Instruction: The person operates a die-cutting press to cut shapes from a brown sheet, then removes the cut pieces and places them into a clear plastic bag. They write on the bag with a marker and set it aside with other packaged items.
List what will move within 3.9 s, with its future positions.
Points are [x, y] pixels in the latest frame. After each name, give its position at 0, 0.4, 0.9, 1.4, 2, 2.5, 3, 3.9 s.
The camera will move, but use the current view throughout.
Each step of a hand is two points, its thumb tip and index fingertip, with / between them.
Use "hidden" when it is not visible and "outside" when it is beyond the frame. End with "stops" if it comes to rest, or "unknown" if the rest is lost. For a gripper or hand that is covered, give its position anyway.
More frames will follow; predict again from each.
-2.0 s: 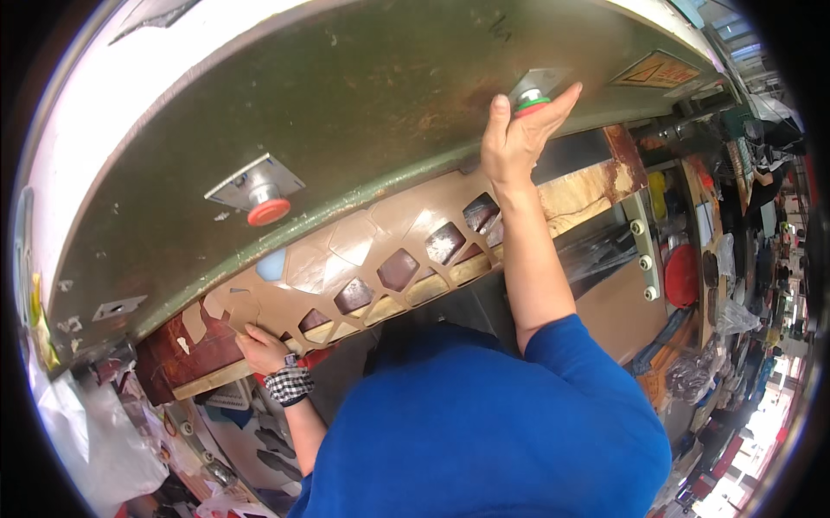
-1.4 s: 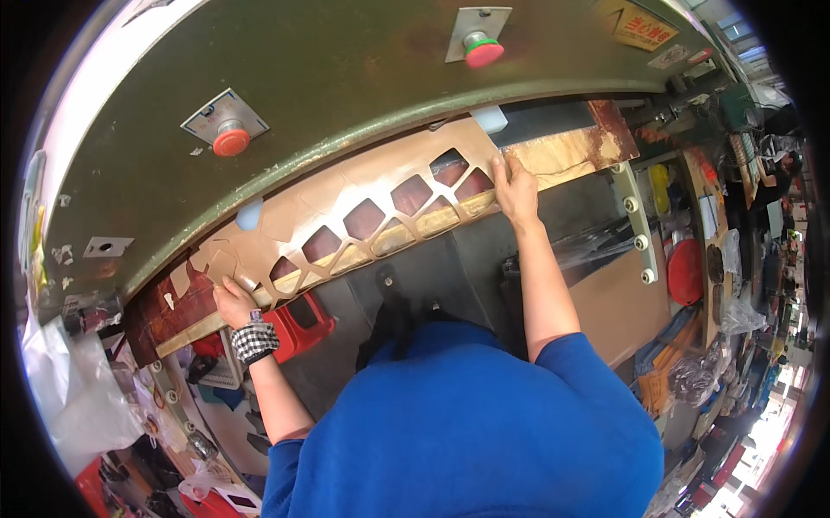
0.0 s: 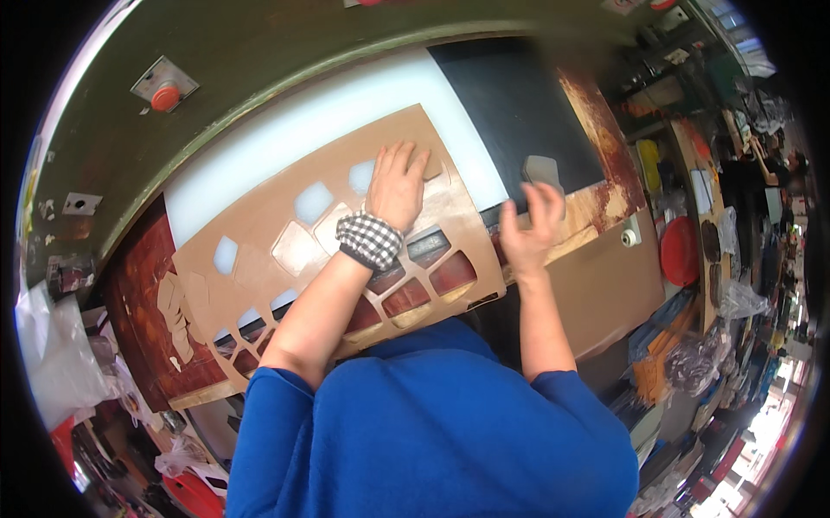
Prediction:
perforated brown sheet: [335, 246] [339, 258] [328, 272] [338, 271] [320, 274] [308, 288] [302, 296] [307, 285]
stack of brown cut pieces: hidden hidden [369, 157] [365, 174] [348, 248] [320, 271] [266, 291] [220, 288]
left hand: [414, 176]/[424, 149] [452, 221]/[441, 177] [375, 156]/[364, 142] [365, 187]/[355, 175] [365, 268]/[351, 222] [320, 284]/[301, 254] [280, 297]/[258, 270] [229, 315]/[196, 289]
right hand: [510, 206]/[527, 187] [469, 182]/[466, 166] [447, 160]/[427, 164] [469, 168]/[469, 153] [420, 188]/[412, 167] [412, 177]/[415, 156] [309, 278]/[287, 242] [321, 196]/[318, 199]

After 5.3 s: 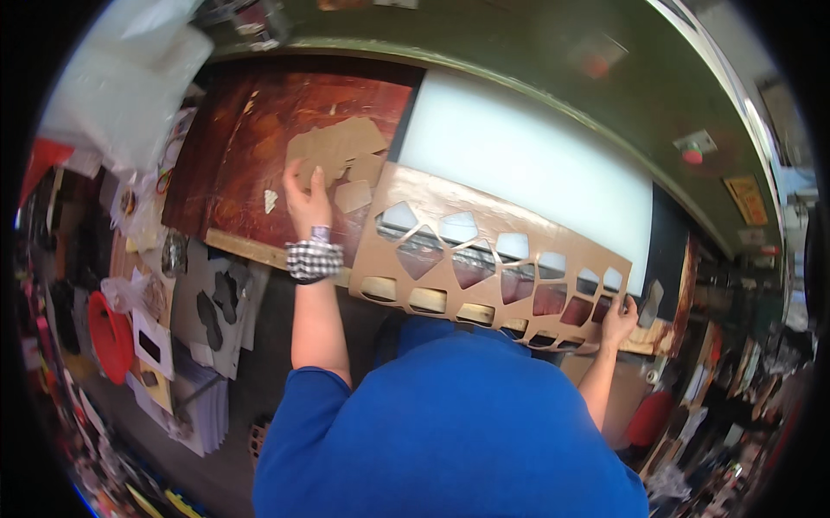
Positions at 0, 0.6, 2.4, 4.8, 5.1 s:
perforated brown sheet: [493, 259] [488, 261] [327, 498] stops
large glossy brown sheet: [622, 395] [622, 395] [622, 395] [396, 460] [420, 372]
stack of brown cut pieces: [318, 153] [329, 132] stops
left hand: [326, 170]/[299, 156] [357, 221]/[341, 200] [313, 455]/[318, 455] outside outside
right hand: [618, 295]/[629, 296] [609, 313]/[606, 310] [248, 394]/[250, 388] [477, 498]/[505, 484] [452, 456]/[468, 426]

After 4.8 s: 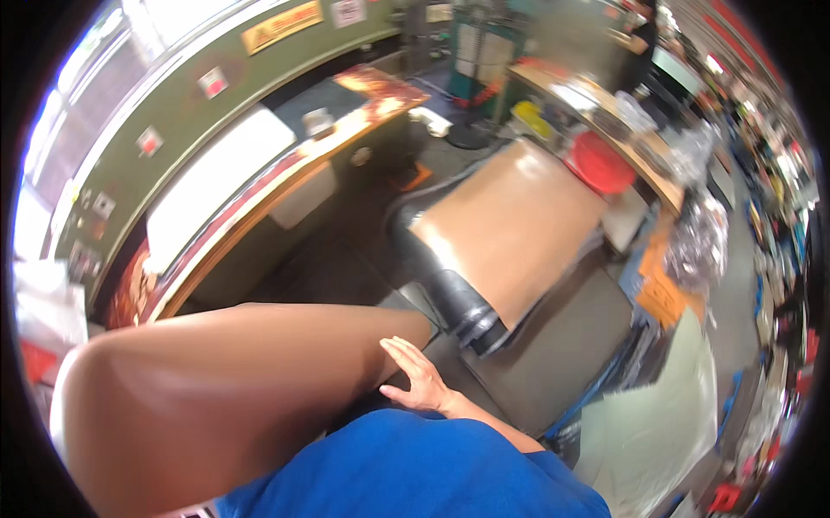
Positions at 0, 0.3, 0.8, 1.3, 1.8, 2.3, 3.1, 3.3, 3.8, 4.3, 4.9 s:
grey metal cutting die: [318, 123] [318, 123] [318, 123] [318, 123] [318, 123] [322, 122] [329, 120] [331, 120] [292, 121] [171, 222] [165, 206]
large glossy brown sheet: [227, 388] [151, 285] [122, 289] [208, 210] [230, 223] [241, 214] [226, 193] [218, 186] stops
red wooden sliding tray: [259, 194] [259, 194] [259, 194] [259, 194] [259, 194] [259, 194] [259, 194] [259, 194] [259, 194] [259, 194] [216, 225]
left hand: [95, 347]/[110, 308] [79, 319]/[77, 295] [68, 293]/[61, 284] [167, 150]/[169, 157] [173, 298]/[175, 305] [158, 216]/[148, 227] [169, 230]/[158, 226] [176, 244]/[166, 237] [179, 241]/[165, 234] [172, 250]/[158, 237] [169, 245]/[165, 240]
right hand: [384, 387]/[384, 343] [274, 357]/[262, 324] [204, 282]/[208, 226] [296, 181]/[298, 191] [336, 173]/[340, 181] [267, 103]/[280, 100] [290, 111]/[299, 97] [328, 134]/[343, 114] [292, 136]/[306, 120] [178, 235]/[174, 206] [216, 96]/[239, 70]

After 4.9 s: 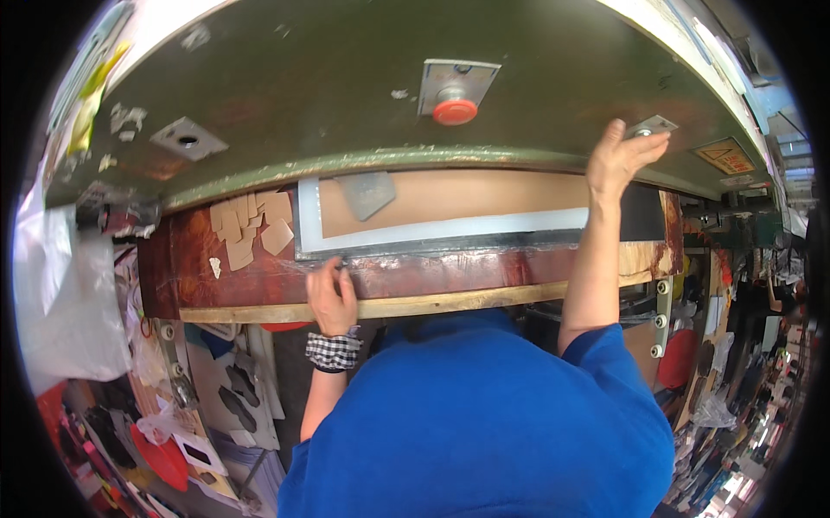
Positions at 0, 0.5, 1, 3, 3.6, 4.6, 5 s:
grey metal cutting die: [367, 192] [367, 192] [367, 192] hidden [447, 203] [487, 191] [487, 191]
white cutting board: [447, 229] [447, 229] [447, 229] [459, 188] [486, 257] stops
red wooden sliding tray: [441, 287] [432, 242] [503, 256] [454, 254] [468, 328] [483, 297] [492, 266]
left hand: [340, 267]/[335, 254] [336, 235]/[333, 232] [331, 265]/[320, 261] [361, 243]/[360, 246] [373, 272]/[366, 262] [384, 286]/[386, 272] [373, 268]/[370, 260]
right hand: [611, 122]/[666, 142] [537, 207]/[564, 198] [462, 244]/[465, 236] [515, 235]/[522, 224] [446, 242]/[471, 193] [594, 115]/[658, 135] [582, 204]/[633, 207]

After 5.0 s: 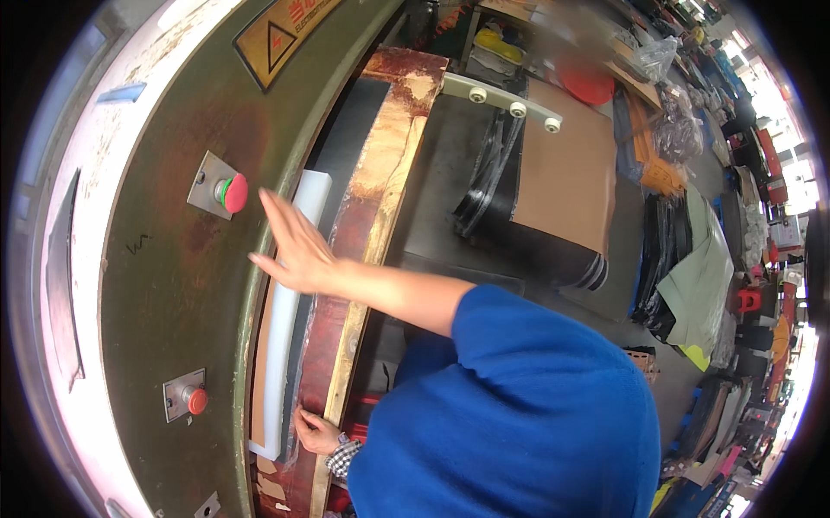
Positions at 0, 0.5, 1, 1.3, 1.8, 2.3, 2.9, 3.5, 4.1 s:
grey metal cutting die: [277, 287] [277, 287] [330, 301] [377, 184] [474, 174] stops
large glossy brown sheet: [261, 350] [261, 350] [261, 350] [310, 349] [338, 347] [328, 352] [321, 373] [339, 360] [352, 373]
small bunch of brown cut pieces: hidden hidden hidden hidden hidden [377, 350] [334, 339] [368, 382] [311, 435]
white cutting board: [279, 317] [329, 343] [323, 476] stops
red wooden sliding tray: [340, 311] [377, 353] [447, 371] stops
left hand: [301, 412]/[297, 409] [370, 418]/[364, 415] [359, 425]/[350, 424] [340, 365]/[309, 359] [398, 381]/[364, 374] [389, 342]/[346, 337] [324, 320]/[316, 315] [381, 383]/[357, 371] [307, 440]/[311, 432]
right hand: [259, 258]/[273, 192] [390, 342]/[385, 335] [344, 338]/[319, 304] [392, 209]/[394, 172] [475, 234]/[474, 216] [418, 312]/[399, 315] [389, 304]/[404, 336] [422, 345]/[419, 355] [424, 347]/[417, 358]

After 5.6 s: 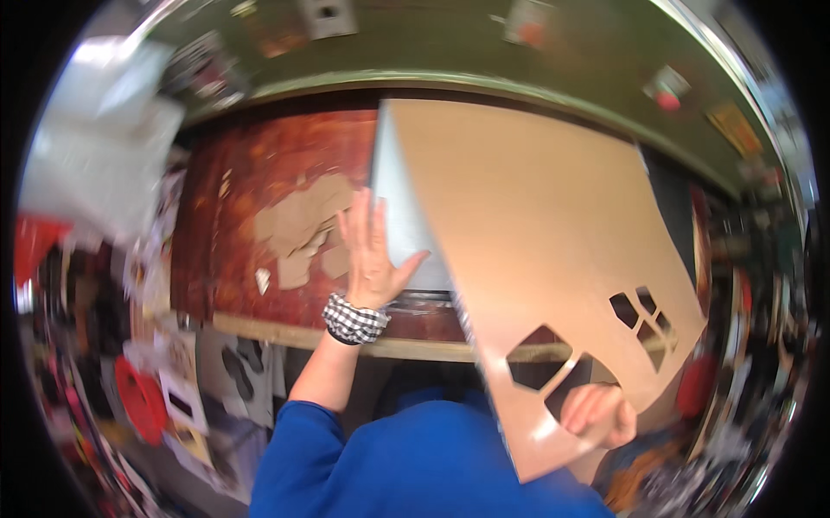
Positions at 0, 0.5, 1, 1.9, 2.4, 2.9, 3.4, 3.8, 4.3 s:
large glossy brown sheet: [545, 246] [599, 473] outside [656, 436] [612, 390] [616, 386] [645, 406] [627, 387] [662, 412]
left hand: [417, 253]/[378, 196] [418, 356]/[429, 356] outside [681, 383]/[675, 375] [577, 349]/[563, 343] [586, 349]/[566, 347] [641, 384]/[633, 384] [587, 361]/[570, 352] [634, 418]/[629, 413]
right hand: [632, 404]/[593, 420] outside outside [720, 473]/[723, 454] [529, 486]/[527, 484] [545, 488]/[543, 485] [557, 485]/[555, 483] [531, 495]/[528, 494] [596, 453]/[583, 441]

